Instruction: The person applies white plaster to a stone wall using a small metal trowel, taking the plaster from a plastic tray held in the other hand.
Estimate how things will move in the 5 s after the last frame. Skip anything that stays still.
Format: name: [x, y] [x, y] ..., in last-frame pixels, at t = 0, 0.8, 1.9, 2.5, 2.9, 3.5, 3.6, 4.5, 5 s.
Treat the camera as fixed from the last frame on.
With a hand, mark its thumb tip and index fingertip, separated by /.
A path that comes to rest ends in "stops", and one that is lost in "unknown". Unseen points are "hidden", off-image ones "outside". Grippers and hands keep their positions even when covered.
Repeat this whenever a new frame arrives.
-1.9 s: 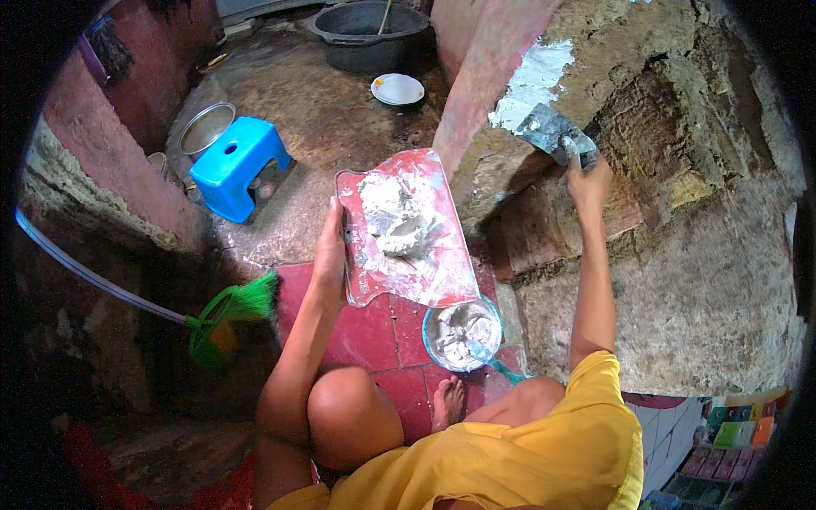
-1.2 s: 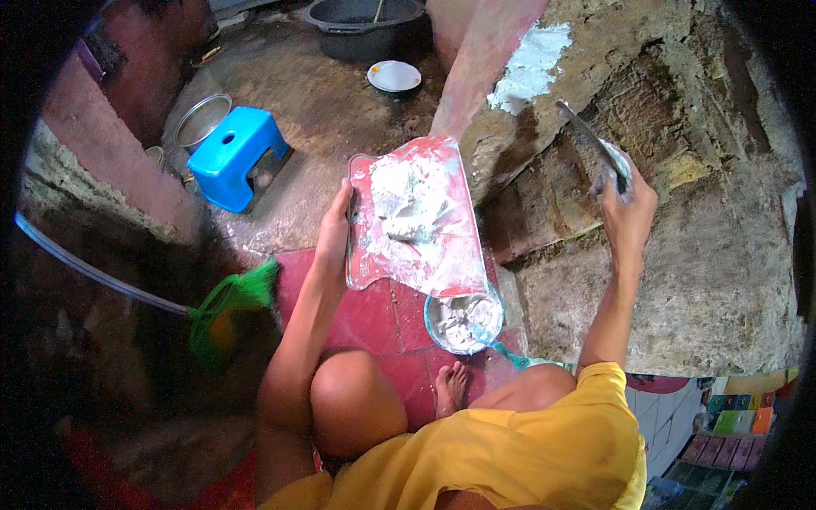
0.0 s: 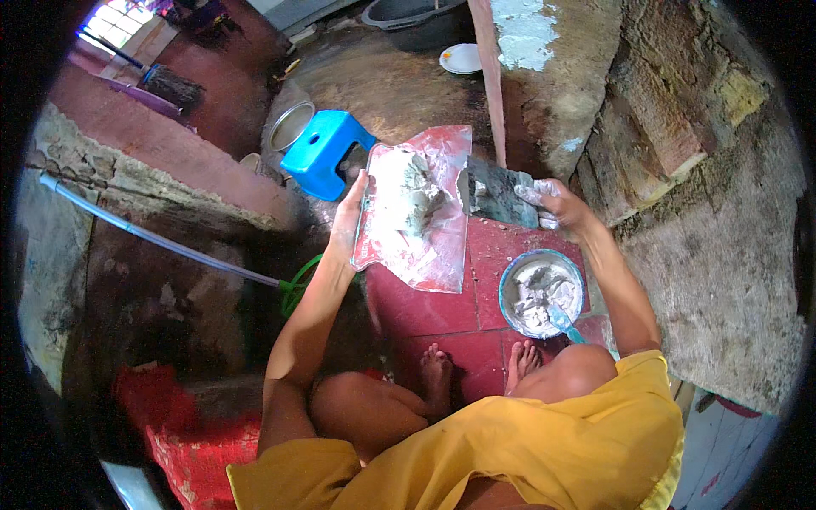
red plastic plaster tray: [413, 208] [366, 164] [404, 243] [414, 252] [417, 250] [415, 239] [424, 228] [469, 161] [476, 166]
small metal trowel: [507, 196] [484, 165] [500, 191] [504, 196] [484, 230] [474, 220] [493, 201] [575, 65] [542, 45]
left hand: [366, 171]/[397, 167] [328, 170]/[349, 154] [386, 196]/[401, 201] [402, 207]/[415, 213] [411, 205]/[424, 212] [385, 213]/[398, 210] [385, 212]/[401, 206] [404, 155]/[430, 141] [417, 159]/[447, 146]
right hand: [525, 194]/[518, 199] [508, 175]/[496, 171] [512, 174]/[504, 161] [519, 185]/[513, 165] [500, 215]/[494, 199] [504, 220]/[493, 189] [522, 212]/[513, 180] [606, 82]/[607, 73] [563, 46]/[569, 21]

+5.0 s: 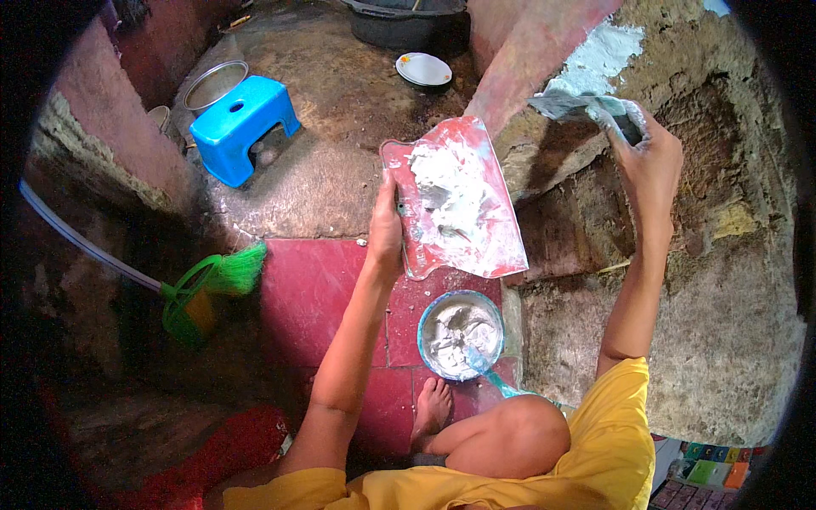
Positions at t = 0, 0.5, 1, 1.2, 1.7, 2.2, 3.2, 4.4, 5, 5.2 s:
small metal trowel: [587, 108] [575, 89] [587, 65] [597, 61] [573, 116] [585, 86] [623, 56] [635, 52] [617, 65] [629, 54]
right hand: [609, 122]/[624, 103] [610, 104]/[621, 73] [628, 85]/[638, 57] [638, 84]/[649, 54] [607, 140]/[614, 107] [622, 107]/[630, 74] [662, 79]/[670, 52] [678, 78]/[678, 42] [665, 85]/[664, 50] [665, 78]/[669, 45]

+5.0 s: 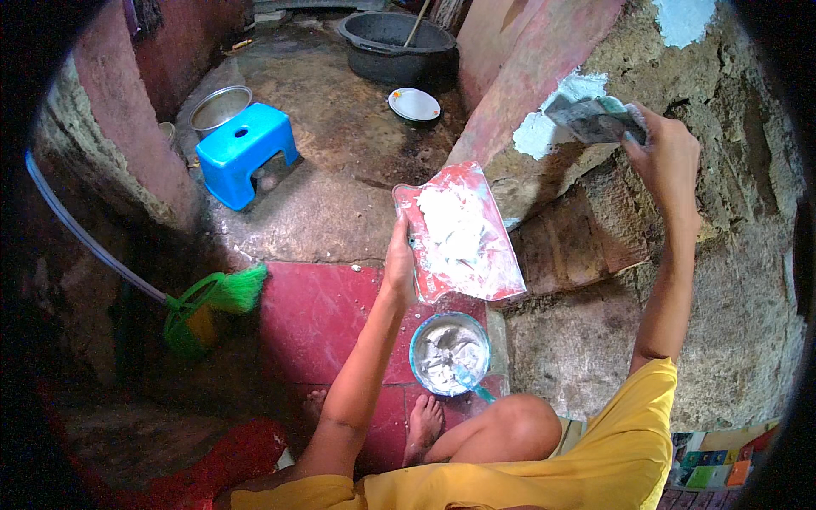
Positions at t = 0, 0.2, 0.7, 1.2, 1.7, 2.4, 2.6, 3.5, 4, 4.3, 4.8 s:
small metal trowel: [593, 120] [603, 111] [565, 138] [600, 120] [584, 128] [593, 136] [580, 127] [516, 142] [527, 142] [537, 129] [565, 94]
right hand: [632, 135]/[633, 105] [632, 130]/[638, 101] [602, 152]/[604, 124] [628, 140]/[637, 113] [616, 137]/[629, 117] [620, 147]/[635, 130] [606, 134]/[624, 124] [526, 126]/[548, 118] [525, 115]/[534, 108] [532, 96]/[549, 98] [569, 66]/[595, 76]

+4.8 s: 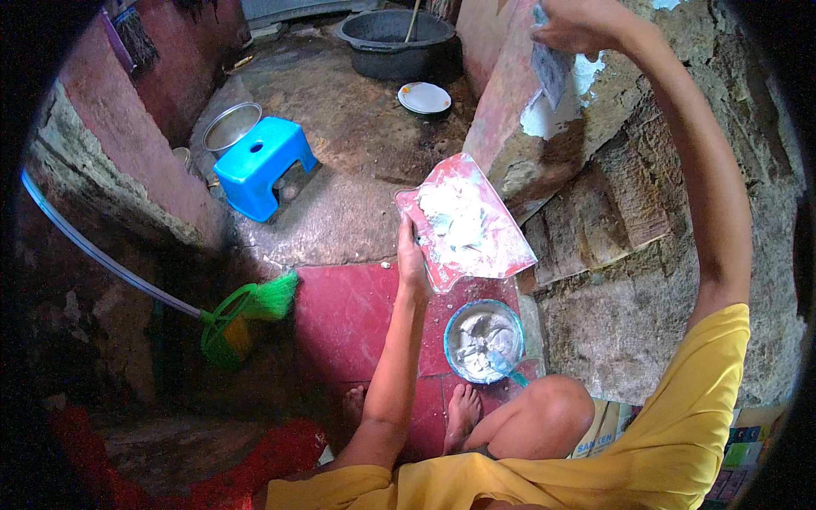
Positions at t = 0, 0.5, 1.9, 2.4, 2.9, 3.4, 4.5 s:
red plastic plaster tray: [463, 224] [451, 237] [446, 222] [444, 228] [455, 233] [464, 234] [436, 270]
small metal trowel: [551, 66] [533, 215] [553, 150] [565, 117] [604, 95] [609, 97] [520, 246]
left hand: [402, 213]/[433, 200] [392, 215]/[414, 206] [384, 205]/[411, 195] [384, 212]/[412, 202] [395, 213]/[422, 205] [400, 212]/[429, 204] [394, 218]/[414, 220]
right hand: [547, 37]/[578, 42] [557, 194]/[548, 180] [580, 162]/[579, 136] [593, 127]/[599, 107] [632, 106]/[640, 93] [642, 112]/[646, 93] [548, 241]/[541, 215]

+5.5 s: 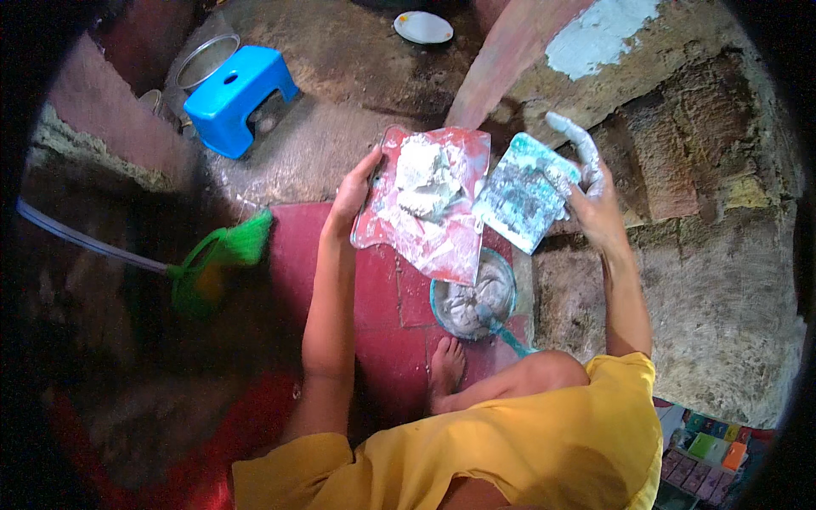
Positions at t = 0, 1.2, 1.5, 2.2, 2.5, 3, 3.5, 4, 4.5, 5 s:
red plastic plaster tray: [425, 201] [407, 178] [407, 172] [440, 158] stops
small metal trowel: [525, 193] [501, 191] [528, 189] [633, 63] [633, 57] [631, 53] [618, 56] [620, 54] [633, 50] [629, 53]
left hand: [377, 147]/[401, 150] [352, 190]/[381, 176] [341, 181]/[372, 158] [371, 151]/[404, 134] stops
right hand: [557, 174]/[553, 141] [522, 210]/[534, 184] [550, 204]/[554, 176] [677, 110]/[677, 104] [671, 93]/[665, 88] [670, 90]/[662, 83] [658, 95]/[652, 90] [658, 90]/[652, 85] [670, 90]/[662, 82] [669, 95]/[663, 84]

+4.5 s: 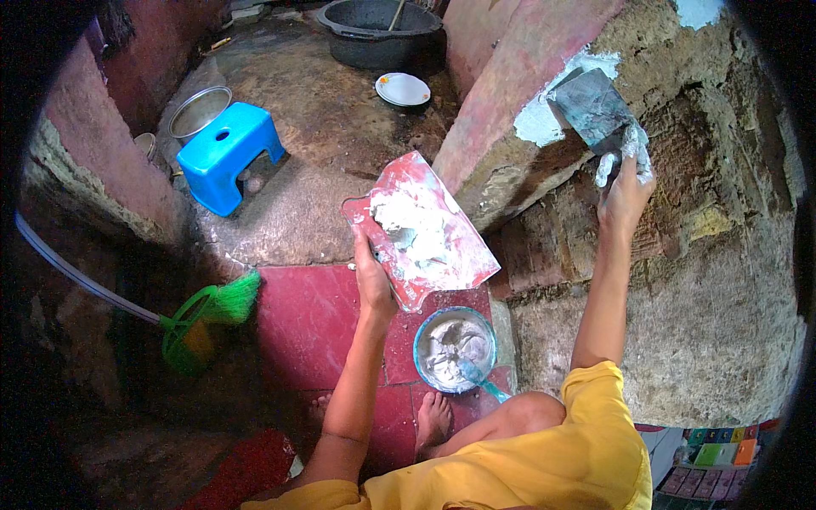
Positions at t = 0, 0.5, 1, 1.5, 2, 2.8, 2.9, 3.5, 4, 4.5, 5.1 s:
red plastic plaster tray: [418, 232] [417, 232] [418, 232] [420, 230] [424, 235] [407, 242] [402, 243] [390, 230] [385, 234] [388, 241] [388, 243]
small metal trowel: [595, 111] [592, 114] [585, 111] [583, 112] [526, 208] [479, 250] [480, 255] [500, 246] [514, 216] [552, 213] [546, 144]
left hand: [356, 227]/[386, 210] [355, 228]/[386, 211] [355, 227]/[385, 211] [354, 226]/[385, 208] [352, 217]/[379, 205] [345, 220]/[367, 210] [340, 221]/[362, 210] [326, 218]/[349, 205] [318, 218]/[339, 206] [325, 221]/[348, 213] [326, 225]/[347, 213]
right hand: [630, 144]/[622, 138] [628, 149]/[624, 138] [625, 142]/[620, 135] [625, 144]/[620, 135] [569, 216]/[570, 198] [511, 275]/[512, 262] [511, 275]/[506, 260] [523, 276]/[513, 254] [529, 253]/[529, 239] [570, 229]/[575, 218] [538, 168]/[550, 164]

